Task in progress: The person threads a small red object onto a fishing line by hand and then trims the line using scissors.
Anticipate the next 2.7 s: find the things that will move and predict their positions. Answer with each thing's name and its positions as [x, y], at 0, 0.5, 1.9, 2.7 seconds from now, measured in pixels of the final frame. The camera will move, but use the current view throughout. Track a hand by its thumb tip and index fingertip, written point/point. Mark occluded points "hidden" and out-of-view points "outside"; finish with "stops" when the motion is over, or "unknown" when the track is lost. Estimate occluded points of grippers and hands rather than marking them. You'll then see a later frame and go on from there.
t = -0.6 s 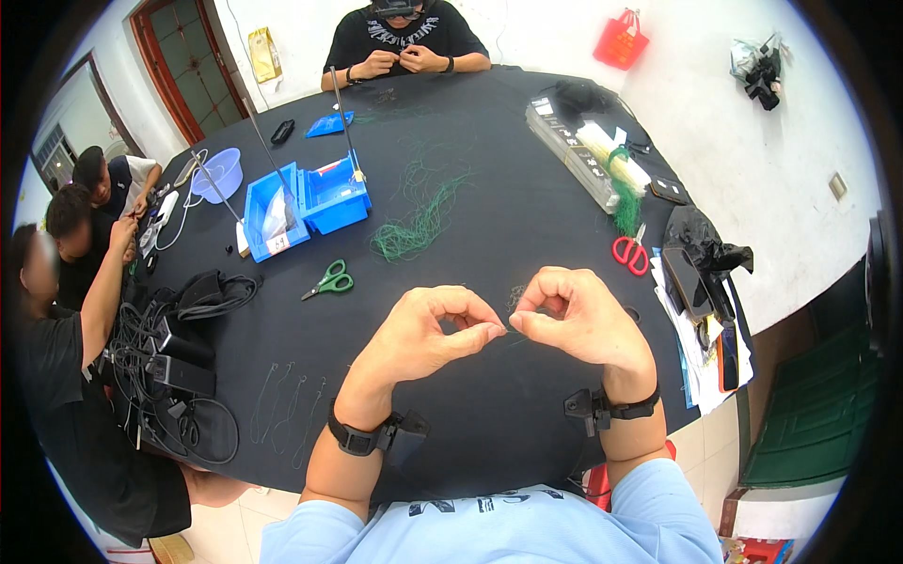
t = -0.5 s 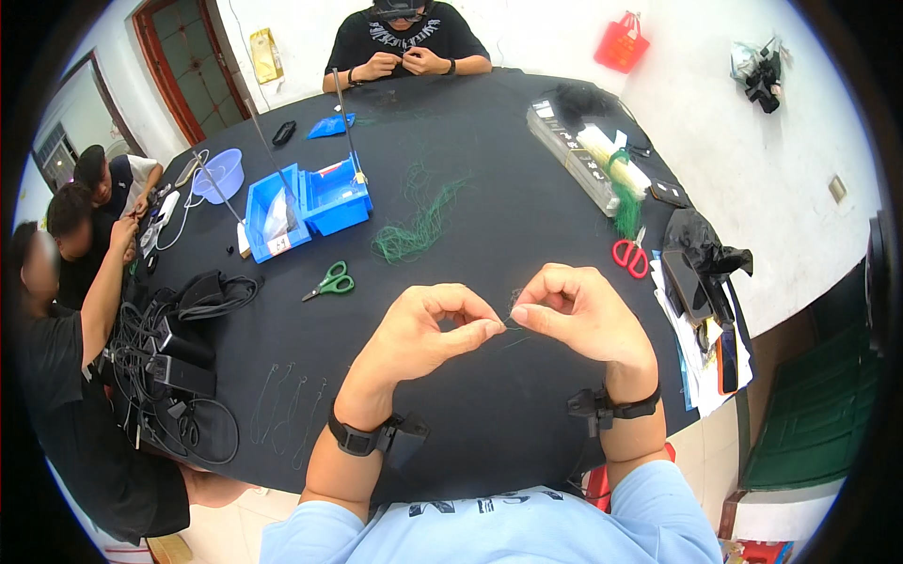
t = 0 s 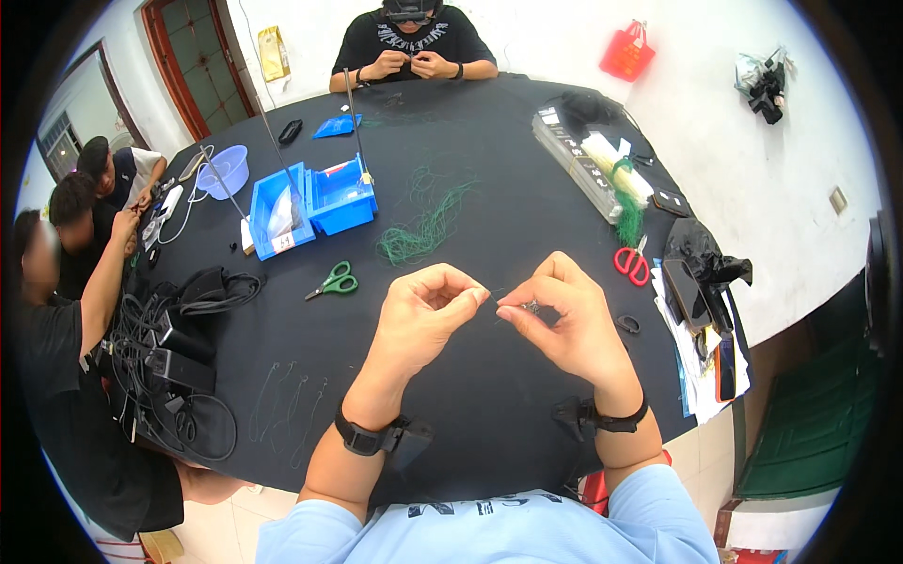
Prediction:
right hand: [505, 316]/[511, 304] [512, 312]/[515, 293] [509, 306]/[515, 283] [511, 299]/[518, 284]

